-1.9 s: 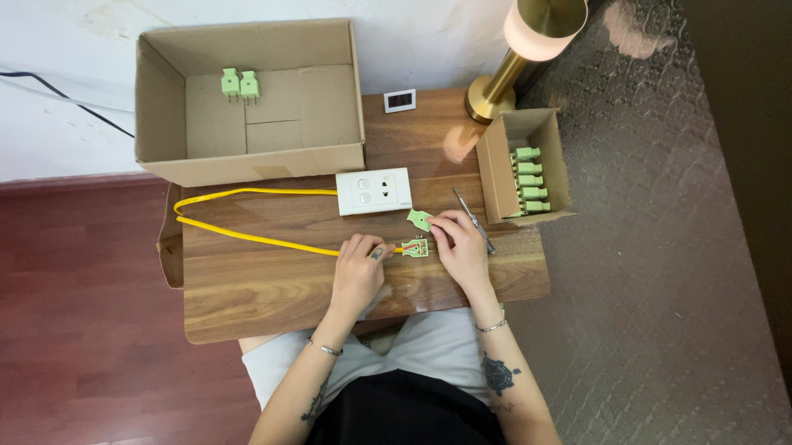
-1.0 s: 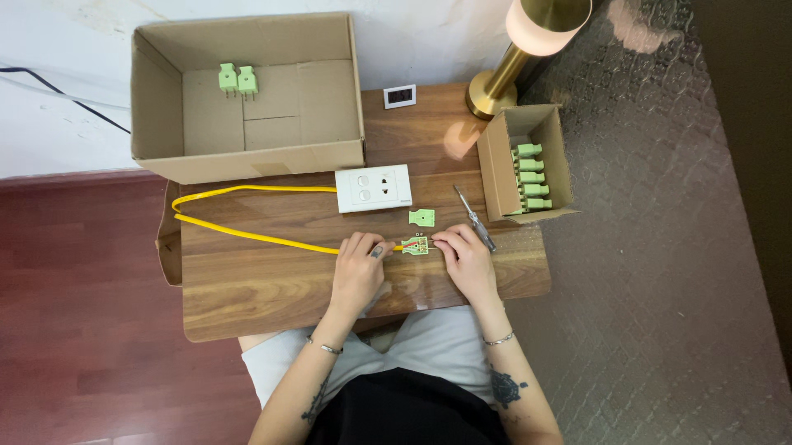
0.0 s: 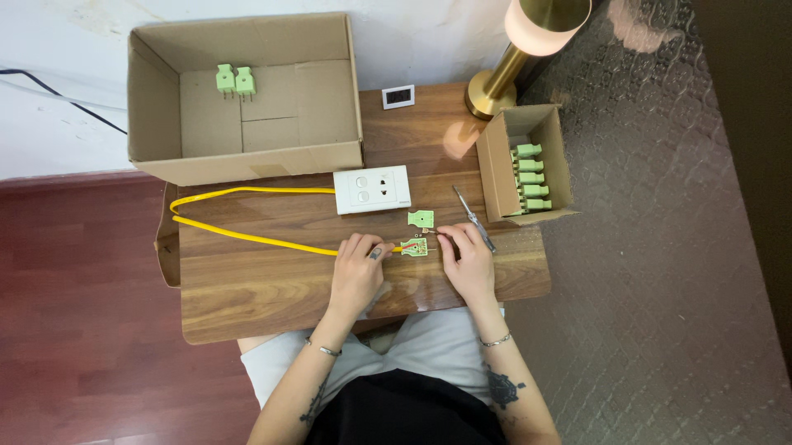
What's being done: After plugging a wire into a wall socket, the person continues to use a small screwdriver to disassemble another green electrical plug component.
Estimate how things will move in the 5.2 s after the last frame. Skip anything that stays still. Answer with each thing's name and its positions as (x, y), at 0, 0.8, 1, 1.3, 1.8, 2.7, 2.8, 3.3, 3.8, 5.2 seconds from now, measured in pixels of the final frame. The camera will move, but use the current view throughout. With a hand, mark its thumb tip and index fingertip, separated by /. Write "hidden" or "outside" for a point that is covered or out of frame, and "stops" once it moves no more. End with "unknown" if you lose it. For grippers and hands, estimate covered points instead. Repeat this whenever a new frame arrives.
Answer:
left hand: (391, 250)/(390, 250) (390, 251)/(390, 250) (390, 251)/(390, 250) (390, 252)/(391, 251) (380, 247)/(381, 245) (405, 255)/(403, 240) (419, 258)/(413, 241) stops
right hand: (441, 237)/(439, 234) (434, 251)/(434, 248) (442, 243)/(443, 241) (428, 249)/(429, 242) (422, 255)/(426, 244) (437, 242)/(437, 238) (437, 242)/(436, 240) (429, 248)/(430, 249) (428, 249)/(428, 248) (439, 236)/(433, 234)

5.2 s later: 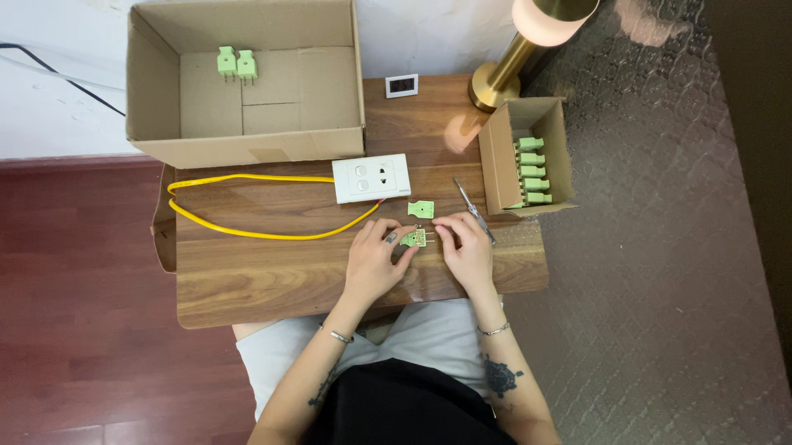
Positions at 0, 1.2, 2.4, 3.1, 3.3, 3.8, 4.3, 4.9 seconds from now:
green plug cover half: (422, 209) (427, 202) (413, 239) (416, 244) (416, 244) hidden hidden hidden
left hand: (414, 249)/(413, 231) (414, 250)/(414, 231) (398, 252)/(408, 224) (410, 252)/(408, 241) (406, 254)/(406, 245) (407, 243)/(413, 229) (309, 396)/(310, 404) (290, 405)/(283, 396)
right hand: (438, 226)/(432, 224) (428, 214)/(432, 196) (417, 251)/(414, 231) (423, 248)/(423, 241) stops

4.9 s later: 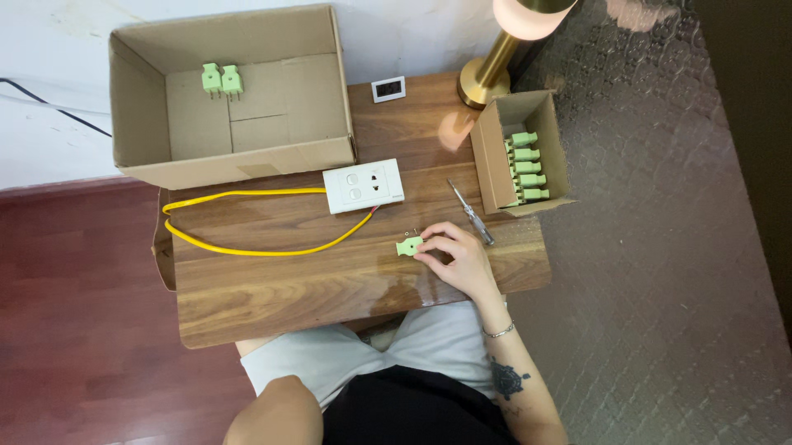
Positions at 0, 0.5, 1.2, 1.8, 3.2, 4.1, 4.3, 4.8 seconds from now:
green plug cover half: hidden hidden hidden hidden (413, 245) (396, 222) (396, 223) (405, 231)
green plug base half: (410, 246) (409, 249) (409, 249) (412, 248) (413, 250) (396, 225) (396, 225) (402, 230)
left hand: (297, 417)/(290, 409) (399, 249)/(405, 247) (404, 235)/(403, 235) (405, 238)/(401, 235) (397, 260)/(399, 256) (395, 233)/(396, 228) (394, 233)/(394, 228) (403, 240)/(401, 233)
right hand: (416, 253)/(420, 251) (416, 256)/(417, 253) (417, 256)/(418, 253) (415, 255)/(418, 253) (414, 257)/(417, 248) (412, 234)/(414, 227) (412, 230)/(411, 230) (411, 231)/(410, 234)

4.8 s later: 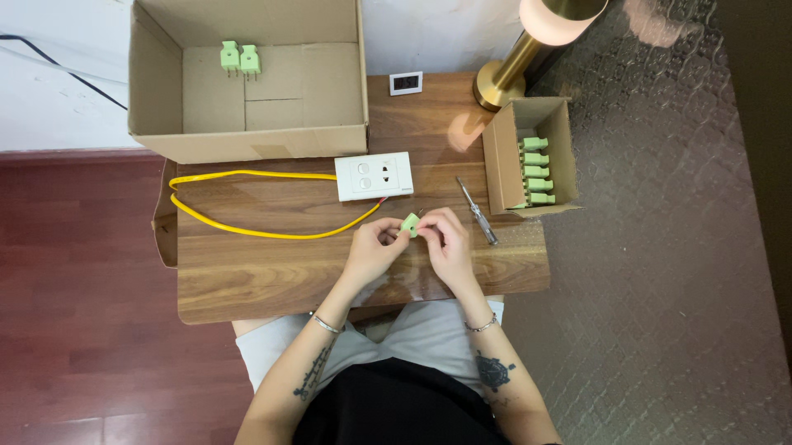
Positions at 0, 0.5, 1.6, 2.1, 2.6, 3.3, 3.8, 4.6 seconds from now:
small clear screwdriver: (476, 211) (476, 211) (468, 224) (447, 236) (442, 237) stops
right hand: (419, 224)/(418, 228) (415, 227)/(416, 223) (478, 237)/(482, 231) (460, 246)/(457, 243) (450, 252)/(455, 244) (445, 248)/(451, 239) (444, 244)/(450, 237) (445, 242)/(448, 222)

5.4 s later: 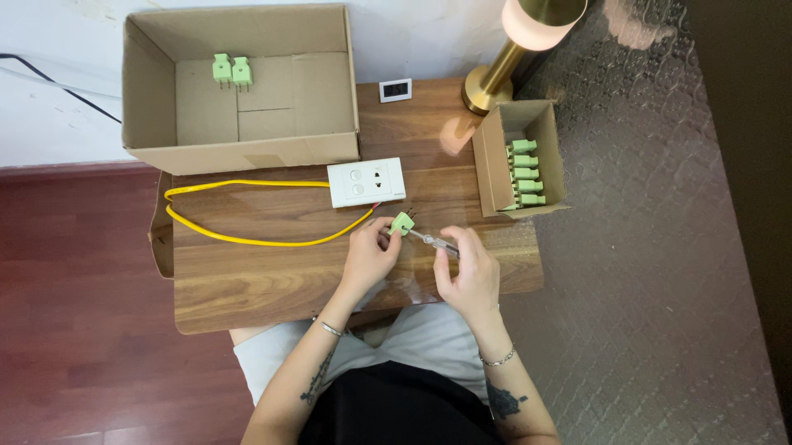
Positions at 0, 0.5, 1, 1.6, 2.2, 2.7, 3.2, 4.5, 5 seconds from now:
right hand: (438, 248)/(440, 233) (434, 246)/(440, 239) (436, 247)/(444, 245) (436, 247)/(448, 245) (437, 245)/(451, 242) (439, 244)/(443, 226) (439, 244)/(442, 233) (430, 247)/(442, 245) (428, 248)/(439, 249)

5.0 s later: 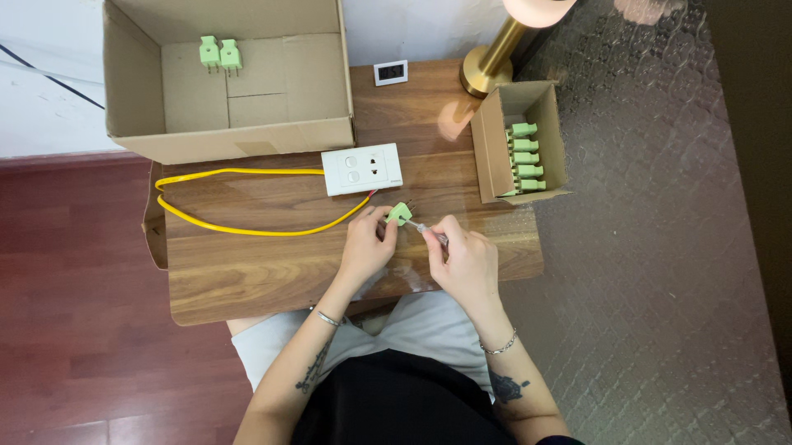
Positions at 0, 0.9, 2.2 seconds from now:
small clear screwdriver: (427, 231) (429, 231) (461, 218)
right hand: (425, 236)/(436, 237) (425, 238)/(435, 236) (460, 231)/(470, 229)

